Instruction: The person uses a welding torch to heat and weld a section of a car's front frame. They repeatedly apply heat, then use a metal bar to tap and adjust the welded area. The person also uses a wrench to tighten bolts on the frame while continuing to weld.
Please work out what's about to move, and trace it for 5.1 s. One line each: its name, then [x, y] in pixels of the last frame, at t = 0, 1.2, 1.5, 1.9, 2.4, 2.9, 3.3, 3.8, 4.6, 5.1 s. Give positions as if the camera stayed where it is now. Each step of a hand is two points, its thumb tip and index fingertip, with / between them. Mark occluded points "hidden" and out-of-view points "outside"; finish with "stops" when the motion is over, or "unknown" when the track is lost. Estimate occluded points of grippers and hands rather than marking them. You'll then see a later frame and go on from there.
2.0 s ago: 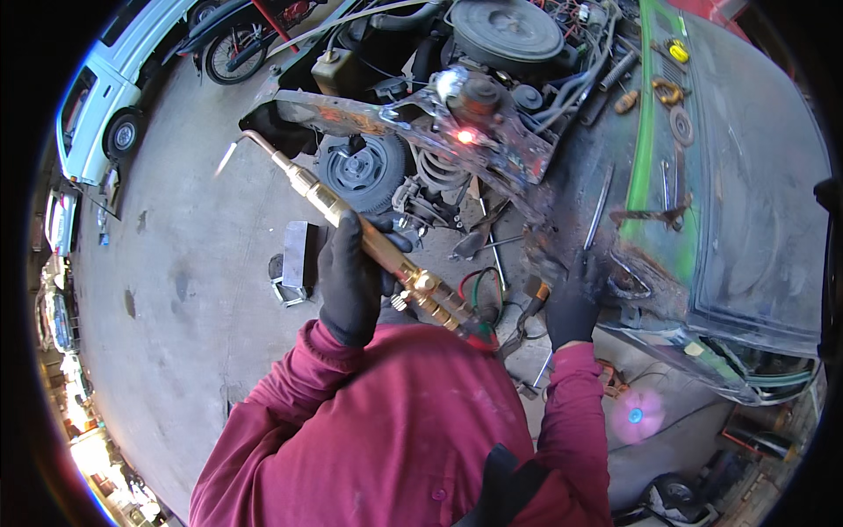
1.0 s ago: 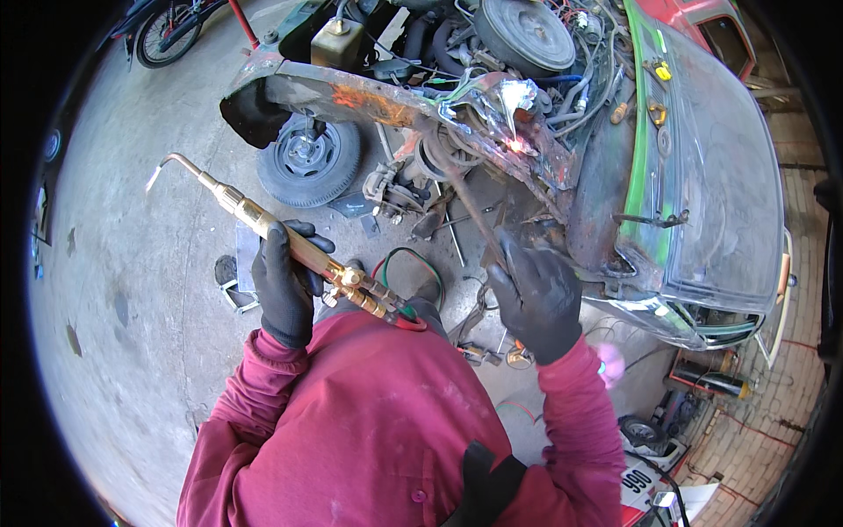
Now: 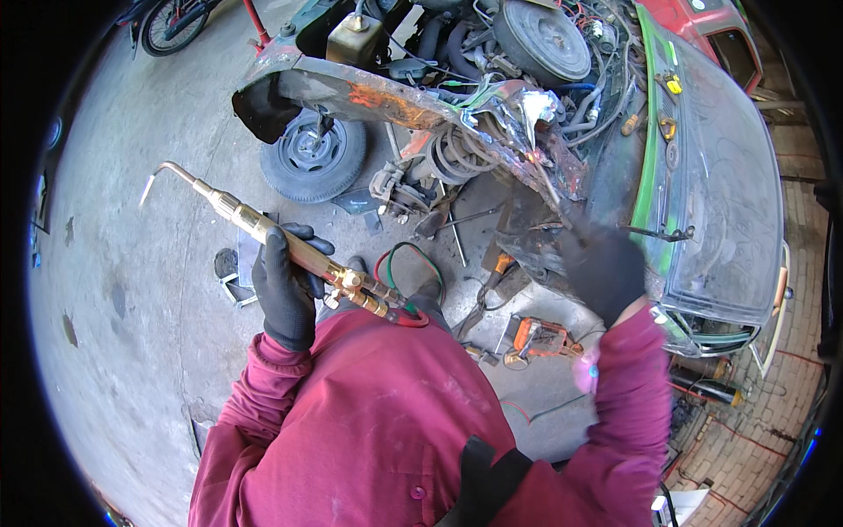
brass welding torch with hoses: [279, 238] [268, 236] [271, 227] [278, 218] [290, 221] [297, 230] [316, 221] [293, 222] [341, 217] [320, 214]
long steel wrench: [553, 195] [529, 224] [529, 213] [526, 210] [576, 184] [549, 212] [530, 194] [552, 193] [538, 206] [556, 187]
left hand: [265, 230]/[304, 231] [258, 225]/[292, 225] [257, 215]/[292, 217] [255, 202]/[295, 204] [272, 212]/[308, 210] [284, 216]/[315, 220] [304, 207]/[337, 211] [281, 215]/[317, 214] [330, 198]/[355, 208] [314, 204]/[346, 209]
right hand: [566, 240]/[567, 210] [526, 273]/[537, 243] [529, 274]/[540, 246] [522, 270]/[531, 241] [610, 209]/[601, 191] [560, 260]/[564, 231] [551, 263]/[551, 229] [583, 241]/[570, 212] [553, 269]/[558, 231] [586, 234]/[579, 209]

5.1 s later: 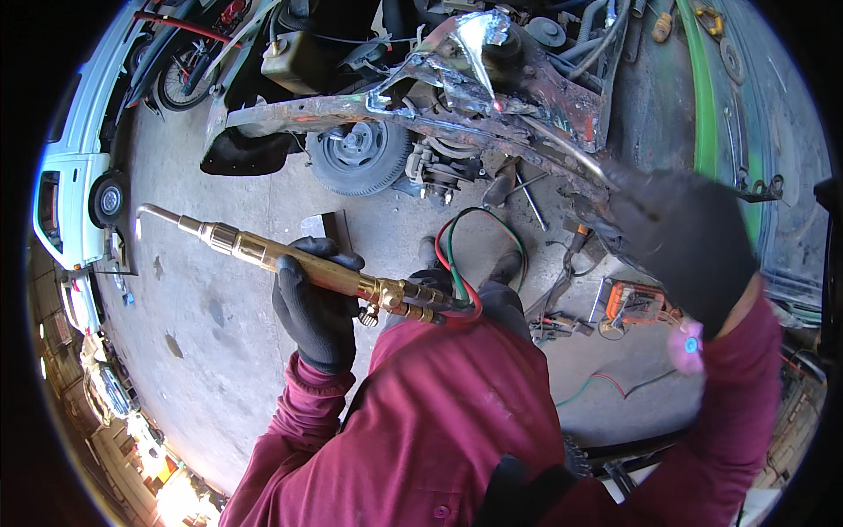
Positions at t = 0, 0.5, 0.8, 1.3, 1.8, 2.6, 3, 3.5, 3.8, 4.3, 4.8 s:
brass welding torch with hoses: [287, 260] [292, 268] [295, 270] [270, 320] [266, 320] [266, 312] [267, 308] [272, 301] [280, 294] [282, 295] [306, 299]
long steel wrench: [574, 150] [589, 164] [505, 200] [434, 187] [537, 141] [440, 168] [433, 204] [493, 167] [496, 192] [570, 156] [655, 152]
left hand: [270, 258]/[321, 241] [272, 267]/[320, 249] [276, 273]/[326, 253] [254, 324]/[292, 299] [247, 323]/[284, 296] [249, 315]/[287, 294] [248, 311]/[285, 288] [253, 303]/[294, 282] [260, 296]/[303, 277] [265, 298]/[310, 275] [291, 303]/[337, 280]
right hand: [629, 214]/[616, 175] [629, 213]/[621, 177] [554, 267]/[551, 226] [513, 239]/[498, 198] [565, 224]/[570, 176] [539, 215]/[529, 188] [527, 242]/[505, 211] [541, 229]/[539, 198] [546, 234]/[542, 212] [586, 227]/[593, 212] [631, 211]/[649, 177]

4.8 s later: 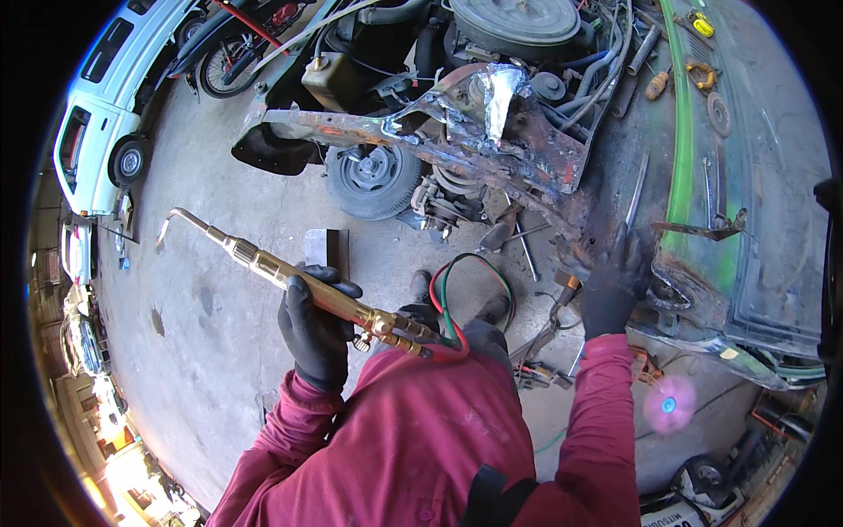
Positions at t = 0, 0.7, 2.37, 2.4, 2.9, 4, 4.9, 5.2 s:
brass welding torch with hoses: [298, 279] [385, 276] [452, 297] [454, 292] [456, 286] [467, 285] [462, 280] [459, 278]
long steel wrench: [635, 200] [638, 224] stops
left hand: [285, 277]/[328, 271] [391, 283]/[427, 280] [458, 297]/[455, 335] [459, 296]/[455, 334] [467, 288]/[460, 328] [475, 287]/[434, 337] [469, 285]/[431, 333] [470, 283]/[406, 326]
right hand: [610, 257]/[629, 226] [571, 306]/[601, 270] [425, 428]/[452, 382] [426, 428]/[449, 381] [406, 409]/[434, 373] [404, 435]/[431, 405] [394, 435]/[421, 401] [395, 438]/[422, 403]

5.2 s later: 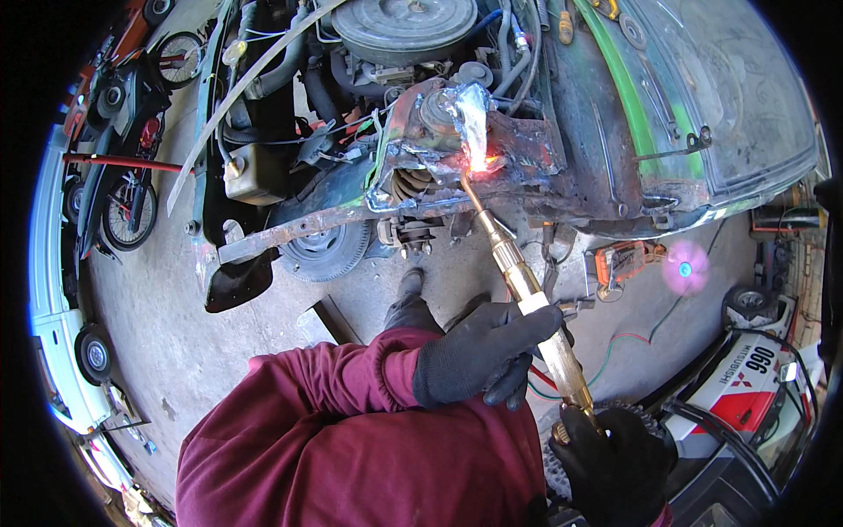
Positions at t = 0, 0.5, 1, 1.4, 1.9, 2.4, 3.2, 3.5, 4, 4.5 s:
left hand: [549, 307]/[519, 370] [548, 306]/[524, 364] [551, 309]/[534, 364] [553, 308]/[535, 363] [553, 307]/[521, 369] [549, 301]/[516, 368] [538, 323]/[516, 373] [535, 318]/[524, 358] [534, 316]/[530, 351] [533, 316]/[540, 333]
right hand: [565, 448]/[573, 412] [562, 448]/[571, 412] [560, 451]/[568, 416] [560, 448]/[573, 413] [561, 450]/[573, 412] [557, 450]/[570, 413] [543, 438]/[556, 413] [542, 423]/[545, 405] [542, 417]/[544, 395] [544, 408]/[547, 389]

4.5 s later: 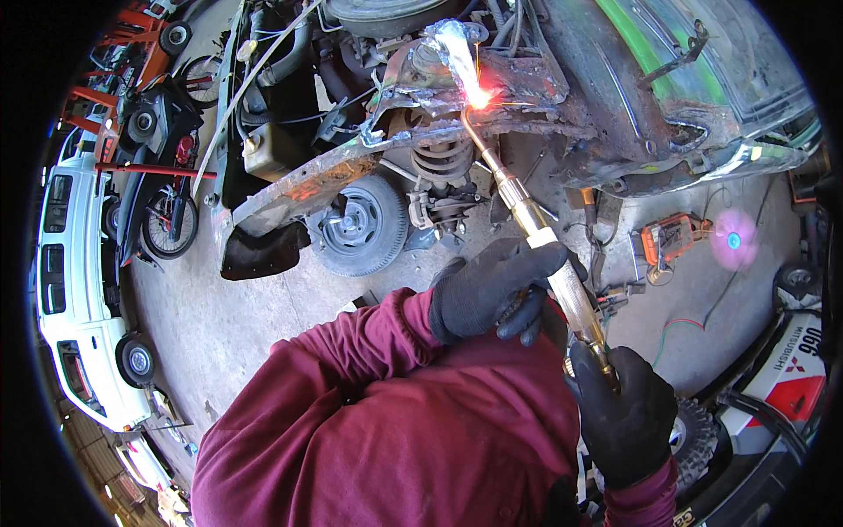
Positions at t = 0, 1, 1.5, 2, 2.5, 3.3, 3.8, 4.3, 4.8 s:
brass welding torch with hoses: [544, 242] [548, 239] [553, 234] [561, 229] [554, 218] [551, 224] [457, 241] [356, 208] [243, 179]
left hand: [554, 248]/[571, 278] [565, 242]/[570, 291] [573, 231]/[574, 282] [583, 233]/[599, 255] [579, 220]/[589, 246] [583, 224]/[593, 250] [485, 239]/[524, 238] [343, 208]/[388, 200] [233, 174]/[257, 165]
right hand: [581, 374]/[583, 346] [593, 361]/[591, 334] [615, 344]/[605, 319] [630, 333]/[620, 306] [638, 316]/[621, 291] [628, 315]/[622, 295] [555, 326]/[574, 240] [443, 308]/[435, 230] [282, 239]/[228, 196]

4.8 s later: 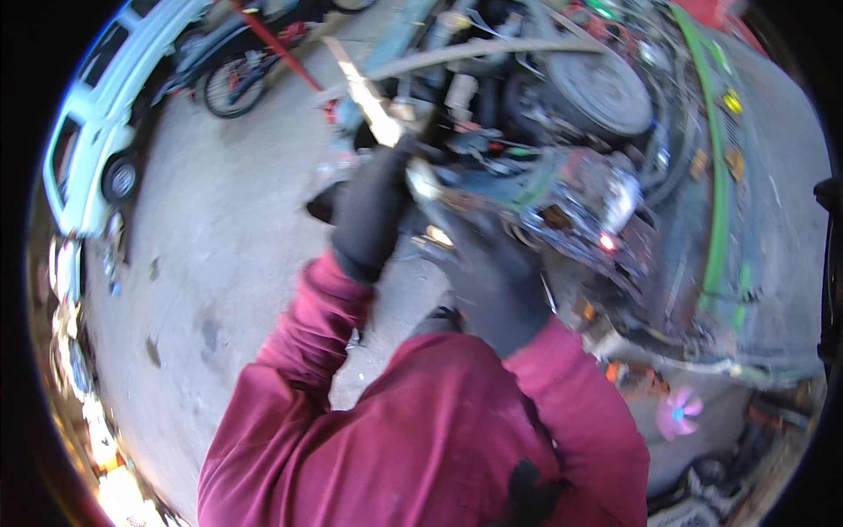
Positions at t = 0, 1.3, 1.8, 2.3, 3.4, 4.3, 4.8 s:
long steel wrench: hidden [672, 286] [631, 313] [624, 292] [625, 287] [629, 258] [647, 255]
left hand: [409, 148]/[422, 150] [324, 102]/[313, 98] [314, 96]/[317, 97] [315, 97]/[318, 99] [314, 96]/[319, 98] [317, 97]/[323, 100] [319, 96]/[326, 101]
right hand: [435, 252]/[430, 191] [656, 314]/[681, 286] [628, 359]/[627, 337] [627, 330]/[627, 309] [635, 321]/[613, 303] [633, 301]/[645, 257] [662, 293]/[653, 282]

